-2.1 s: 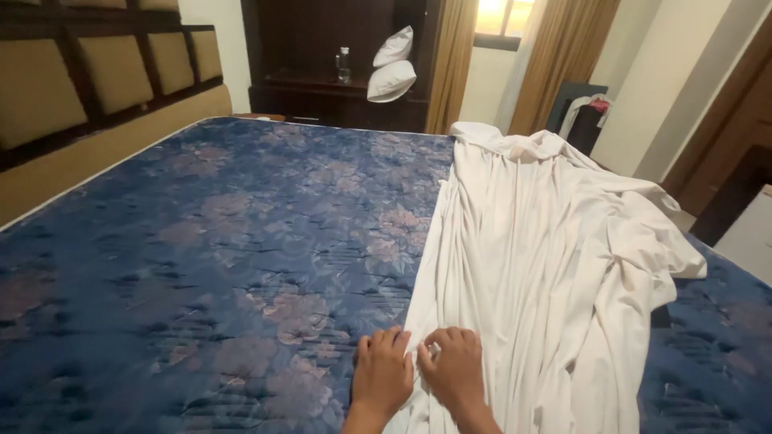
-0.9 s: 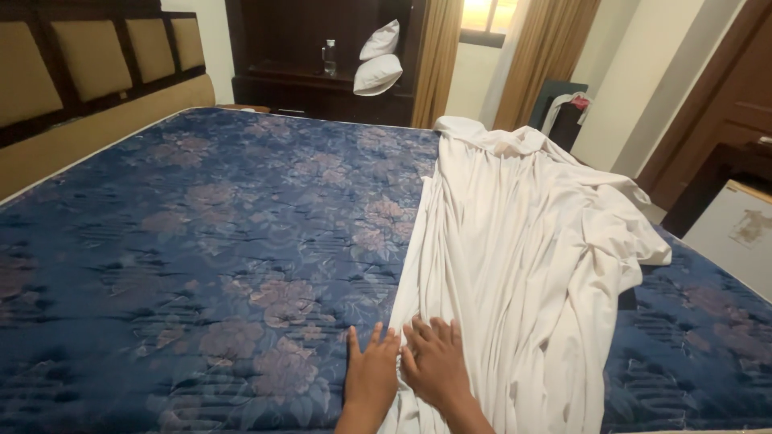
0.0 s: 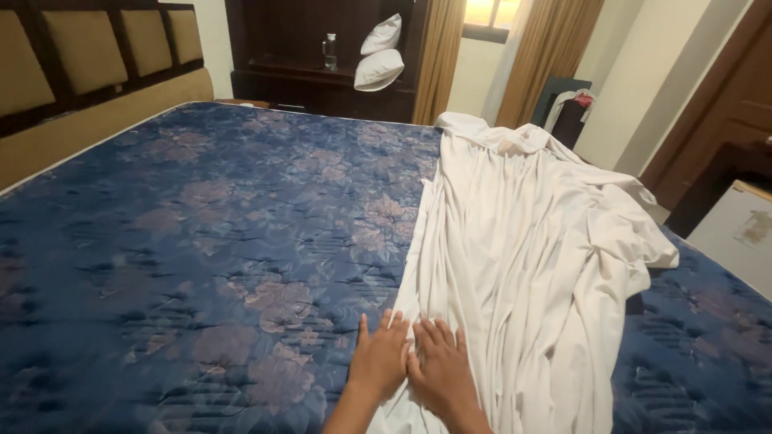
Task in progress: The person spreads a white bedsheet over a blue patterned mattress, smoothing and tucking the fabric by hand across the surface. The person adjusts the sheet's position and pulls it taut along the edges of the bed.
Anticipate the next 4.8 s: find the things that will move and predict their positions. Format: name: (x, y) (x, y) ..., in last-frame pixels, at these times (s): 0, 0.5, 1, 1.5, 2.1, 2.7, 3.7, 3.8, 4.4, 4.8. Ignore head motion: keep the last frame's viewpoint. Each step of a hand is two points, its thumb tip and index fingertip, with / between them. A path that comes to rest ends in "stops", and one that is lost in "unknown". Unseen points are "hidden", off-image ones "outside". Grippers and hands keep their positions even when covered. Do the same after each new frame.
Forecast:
left hand: (408, 344)/(406, 322) (408, 354)/(409, 330) (401, 382)/(399, 357) (401, 385)/(399, 362) (410, 346)/(410, 322) (408, 360)/(406, 340) (415, 340)/(414, 315) (421, 337)/(419, 309) (401, 336)/(403, 316) (378, 343)/(381, 322)
right hand: (411, 354)/(418, 326) (417, 359)/(410, 332) (406, 389)/(402, 360) (416, 378)/(411, 352) (414, 349)/(419, 324) (413, 360)/(412, 337) (424, 337)/(431, 317) (422, 341)/(432, 317) (400, 342)/(397, 311) (373, 352)/(370, 319)

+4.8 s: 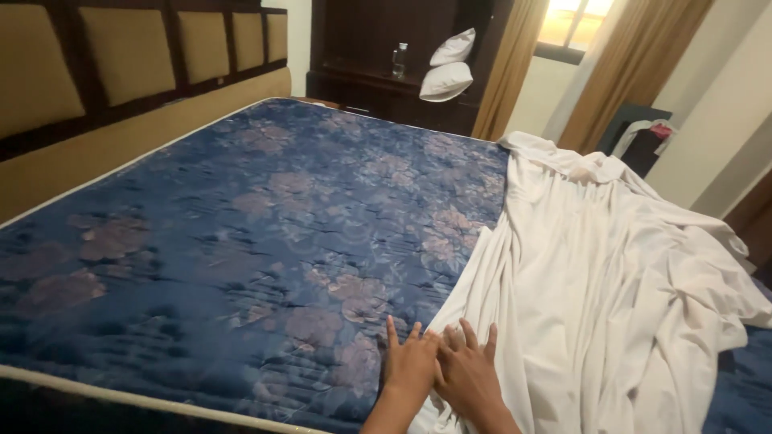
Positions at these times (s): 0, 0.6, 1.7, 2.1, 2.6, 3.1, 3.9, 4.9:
white bedsheet: (594, 287) (571, 298) (569, 289) (560, 297) (561, 298) (573, 298) (536, 270) (518, 281)
left hand: (433, 354)/(437, 333) (381, 376)/(380, 352) (414, 346)/(410, 320) (388, 355)/(381, 332) (362, 362)/(355, 337) (372, 365)/(363, 347) (391, 333)/(386, 305) (330, 392)/(312, 347)
right hand: (433, 362)/(431, 329) (380, 386)/(380, 354) (423, 362)/(423, 332) (393, 367)/(392, 341) (368, 374)/(367, 345) (381, 375)/(376, 356) (396, 329)/(406, 302) (328, 371)/(319, 343)

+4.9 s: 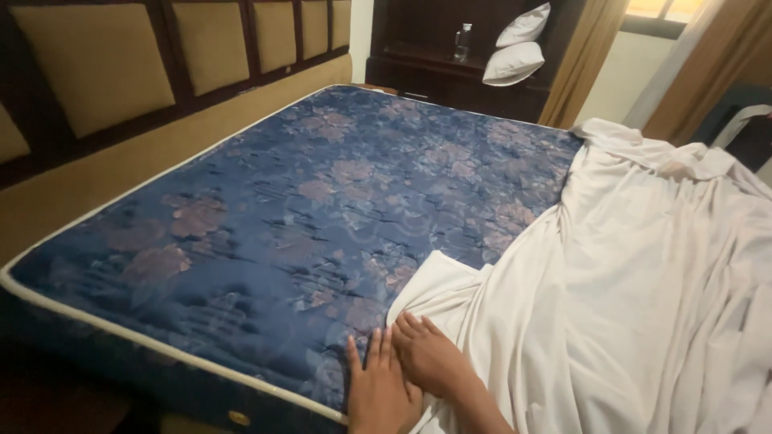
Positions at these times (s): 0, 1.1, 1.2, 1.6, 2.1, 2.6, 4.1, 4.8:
white bedsheet: (621, 287) (623, 278) (628, 279) (623, 301) (609, 308) (605, 298) (565, 292) (571, 294)
left hand: (411, 379)/(392, 333) (433, 325)/(433, 296) (430, 328)/(429, 300) (411, 340)/(404, 310) (375, 356)/(364, 322) (403, 323)/(401, 297) (351, 345)/(338, 313) (384, 332)/(379, 296)
right hand: (405, 358)/(396, 329) (432, 343)/(441, 308) (432, 342)/(435, 309) (411, 346)/(410, 319) (376, 367)/(372, 330) (424, 337)/(441, 311) (358, 353)/(367, 321) (385, 362)/(396, 323)

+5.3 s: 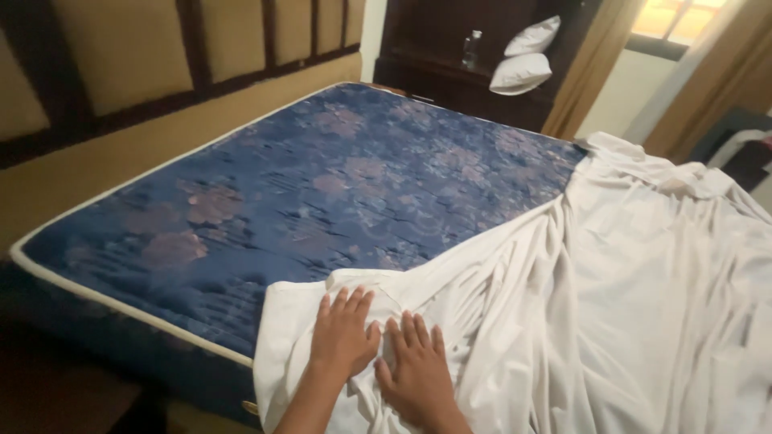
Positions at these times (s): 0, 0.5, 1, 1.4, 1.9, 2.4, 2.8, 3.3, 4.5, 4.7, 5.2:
white bedsheet: (577, 301) (527, 287) (522, 290) (539, 291) (555, 304) (567, 301) (574, 275) (584, 268) (601, 295) (599, 295) (563, 286)
left hand: (377, 324)/(368, 291) (308, 316)/(307, 286) (291, 306)/(289, 277) (358, 324)/(352, 290) (357, 338)/(350, 301) (375, 336)/(359, 305) (483, 301)/(465, 271) (498, 301)/(482, 270) (525, 340)/(504, 306) (551, 353)/(530, 318) (418, 313)/(405, 285)
right hand: (380, 363)/(393, 320) (315, 357)/(328, 311) (320, 352)/(326, 314) (378, 359)/(384, 325) (377, 384)/(387, 342) (410, 382)/(414, 339) (491, 303)/(497, 273) (512, 297)/(515, 279) (547, 352)/(553, 325) (560, 358)/(564, 330) (452, 325)/(451, 300)

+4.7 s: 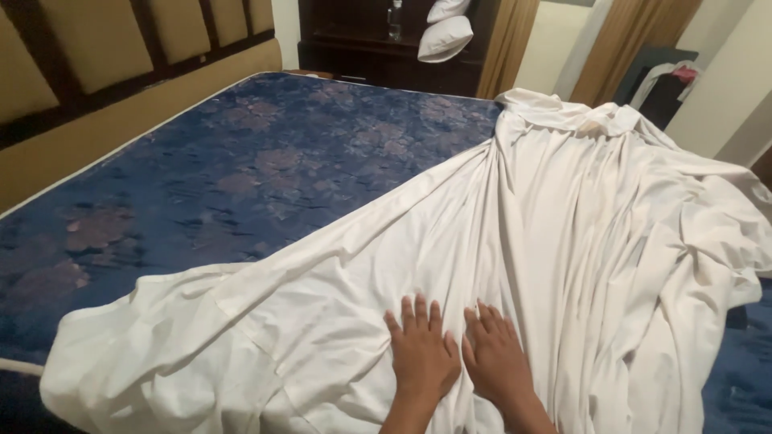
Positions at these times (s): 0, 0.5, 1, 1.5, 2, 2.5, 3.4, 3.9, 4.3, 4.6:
white bedsheet: (497, 270) (458, 266) (457, 269) (468, 275) (475, 288) (458, 262) (473, 272) (474, 282) (459, 273) (457, 258)
left hand: (450, 335)/(432, 302) (318, 312)/(306, 285) (305, 326)/(292, 296) (326, 358)/(310, 320) (343, 387)/(322, 348) (312, 327)/(304, 294) (321, 338)/(309, 304) (323, 362)/(313, 321) (299, 317)/(295, 294) (296, 314)/(294, 284)
right hand: (465, 338)/(471, 309) (352, 320)/(353, 294) (325, 329)/(324, 304) (349, 361)/(346, 332) (365, 381)/(359, 353) (326, 320)/(330, 292) (336, 337)/(340, 306) (337, 360)/(342, 325) (323, 318)/(333, 292) (305, 314)/(313, 284)

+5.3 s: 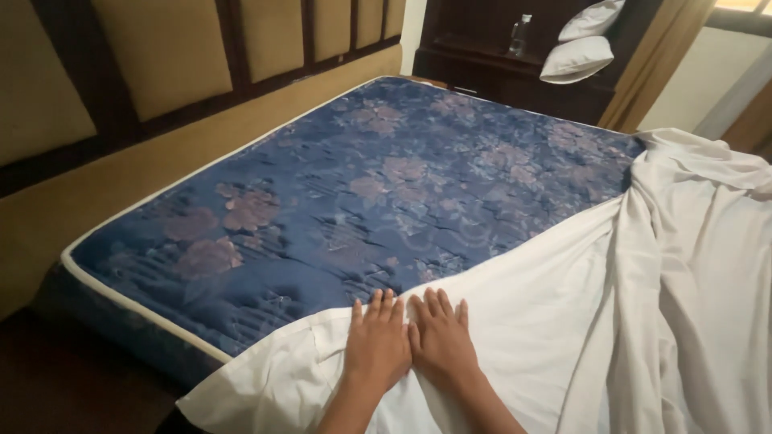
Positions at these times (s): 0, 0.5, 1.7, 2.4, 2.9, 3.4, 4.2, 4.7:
white bedsheet: (597, 304) (546, 299) (737, 363) (743, 347) (736, 352) (742, 345) (732, 366) (743, 372)
left hand: (406, 326)/(398, 297) (373, 302)/(365, 273) (663, 429)/(649, 387) outside/(679, 388) outside/(675, 398) outside/(703, 389) outside outside
right hand: (411, 326)/(416, 298) (377, 303)/(382, 271) outside/(678, 404) outside/(725, 414) outside/(728, 426) outside/(742, 414) outside outside

